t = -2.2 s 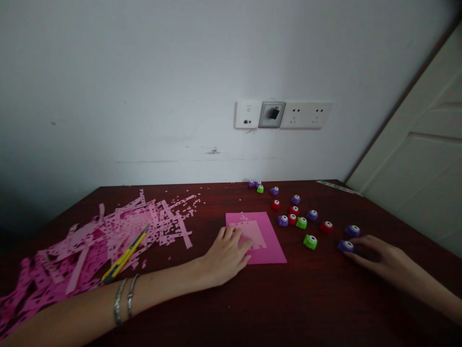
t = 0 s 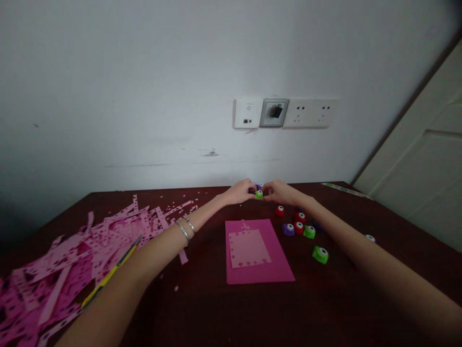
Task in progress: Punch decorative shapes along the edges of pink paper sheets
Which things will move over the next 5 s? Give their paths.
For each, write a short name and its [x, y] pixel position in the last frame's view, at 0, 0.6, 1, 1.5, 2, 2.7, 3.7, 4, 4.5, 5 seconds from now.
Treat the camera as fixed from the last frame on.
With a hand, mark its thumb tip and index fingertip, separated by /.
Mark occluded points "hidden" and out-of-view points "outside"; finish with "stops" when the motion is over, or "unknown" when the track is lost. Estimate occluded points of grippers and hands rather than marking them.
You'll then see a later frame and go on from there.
light pink punched paper sheet: [248, 248] [248, 248] [248, 248] [249, 249] [246, 251] [240, 245] [238, 238] stops
green craft punch: [259, 195] [246, 223] stops
left hand: [258, 198]/[258, 194] [246, 226]/[245, 223] [241, 227]/[237, 223] [236, 240]/[232, 238] [230, 236]/[229, 238] [229, 229]/[227, 232] [226, 225]/[225, 227] [228, 225]/[225, 227] [242, 207]/[232, 215] [253, 222]/[241, 225]
right hand: [263, 199]/[261, 196] [252, 225]/[250, 223] [262, 225]/[259, 224] [257, 233]/[258, 232] [257, 234]/[258, 234] [254, 229]/[253, 229] [256, 220]/[256, 220] [248, 217]/[252, 219] [243, 220]/[255, 227] [240, 222]/[257, 232]

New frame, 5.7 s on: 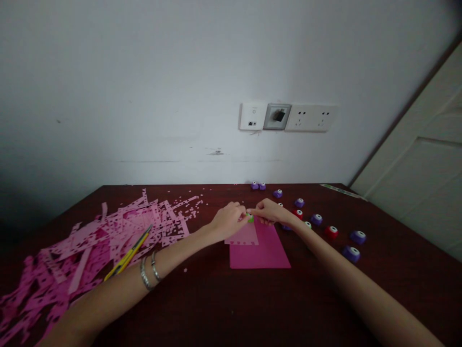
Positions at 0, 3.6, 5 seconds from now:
green craft punch: [250, 218] hidden [334, 214]
purple craft punch: [254, 186] [255, 185] [248, 210]
left hand: [249, 217]/[244, 219] [258, 190]/[253, 191] [248, 216]/[247, 211]
right hand: [247, 211]/[261, 219] [307, 205]/[304, 205] [250, 215]/[248, 213]

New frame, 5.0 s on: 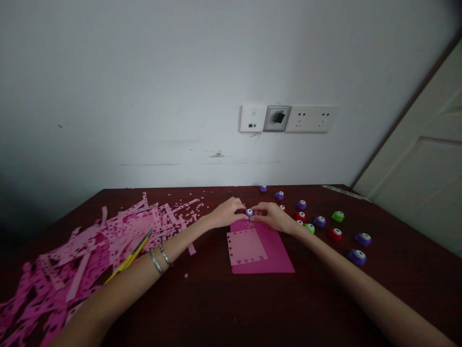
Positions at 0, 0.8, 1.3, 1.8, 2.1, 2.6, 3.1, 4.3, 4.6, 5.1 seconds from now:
light pink punched paper sheet: [246, 246] [246, 247] [246, 247] [250, 219] [258, 242] [254, 246] [256, 245] [260, 242] stops
left hand: [249, 219]/[249, 214] [244, 236]/[236, 230] [236, 241]/[229, 241] [236, 254]/[231, 251] [237, 220]/[235, 224] [245, 227]/[241, 229] [245, 226]/[241, 230] [244, 221]/[243, 222] [241, 217]/[251, 216] [238, 216]/[252, 217]
right hand: [251, 218]/[250, 215] [266, 232]/[264, 233] [263, 247]/[265, 244] [265, 216]/[265, 221] [263, 221]/[262, 227] [261, 228]/[261, 234] [262, 227]/[261, 231] [261, 222]/[260, 227] stops

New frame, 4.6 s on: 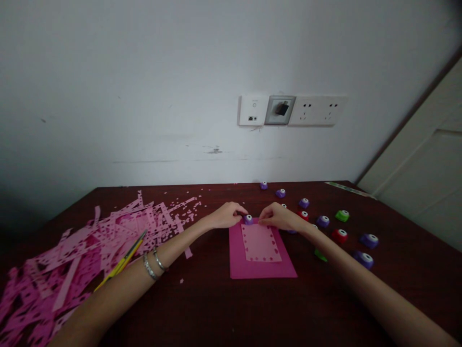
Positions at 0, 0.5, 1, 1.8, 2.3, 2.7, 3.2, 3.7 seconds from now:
left hand: [240, 217]/[251, 215] [237, 216]/[252, 216] [237, 218]/[251, 217] [252, 218]/[241, 220] [250, 222]/[244, 224] [247, 222]/[244, 224] [252, 218]/[242, 221] [257, 263]/[253, 249]
right hand: [261, 222]/[260, 226] [260, 221]/[259, 224] [260, 219]/[260, 223] [248, 214]/[262, 224] [245, 217]/[260, 225] [245, 216]/[262, 224] [250, 216]/[257, 219] [253, 223]/[250, 218]

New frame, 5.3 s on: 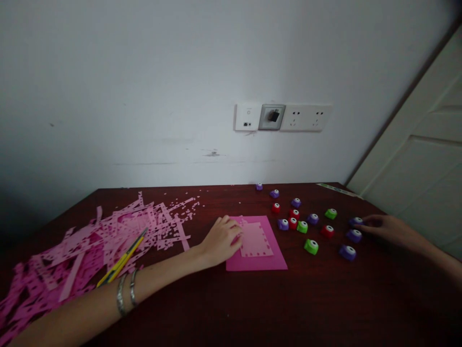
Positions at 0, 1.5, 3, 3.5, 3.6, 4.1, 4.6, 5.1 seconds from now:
purple craft punch: [259, 187] [259, 185] [246, 218] stops
left hand: [242, 238]/[244, 237] [259, 189]/[257, 189] [241, 221]/[242, 219] [240, 230]/[238, 227] [240, 231]/[238, 228] [238, 225]/[235, 228] [237, 224]/[234, 227] [237, 220]/[234, 223]
right hand: [357, 224]/[361, 224] [262, 191]/[261, 189] [251, 221]/[248, 218] [259, 224]/[257, 221] [258, 225]/[257, 222] [259, 222]/[258, 226] [258, 222]/[258, 226] [257, 218]/[257, 222]

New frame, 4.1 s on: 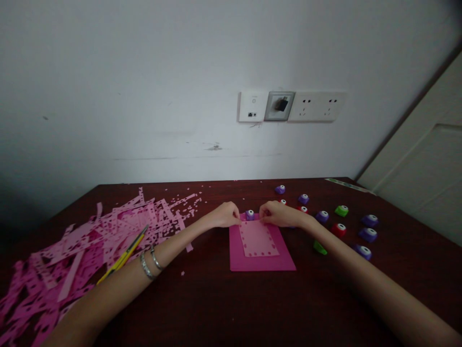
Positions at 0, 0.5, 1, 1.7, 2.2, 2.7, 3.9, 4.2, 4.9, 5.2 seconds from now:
purple craft punch: [250, 215] [250, 215] [250, 215] [250, 215] [250, 214] [249, 215] [248, 215] [248, 215] [277, 193] [290, 194]
left hand: [242, 222]/[239, 226] [241, 221]/[238, 224] [241, 217]/[238, 220] [241, 215]/[237, 217] [251, 200]/[241, 210] [256, 213]/[245, 218] [257, 251]/[253, 234] [256, 255]/[253, 232] stops
right hand: [264, 220]/[263, 223] [263, 219]/[263, 223] [262, 215]/[262, 219] [259, 213]/[262, 215] [248, 209]/[262, 216] [243, 212]/[259, 224] [249, 208]/[257, 213] [254, 219]/[249, 213] [278, 196]/[278, 193] [290, 197]/[292, 194]

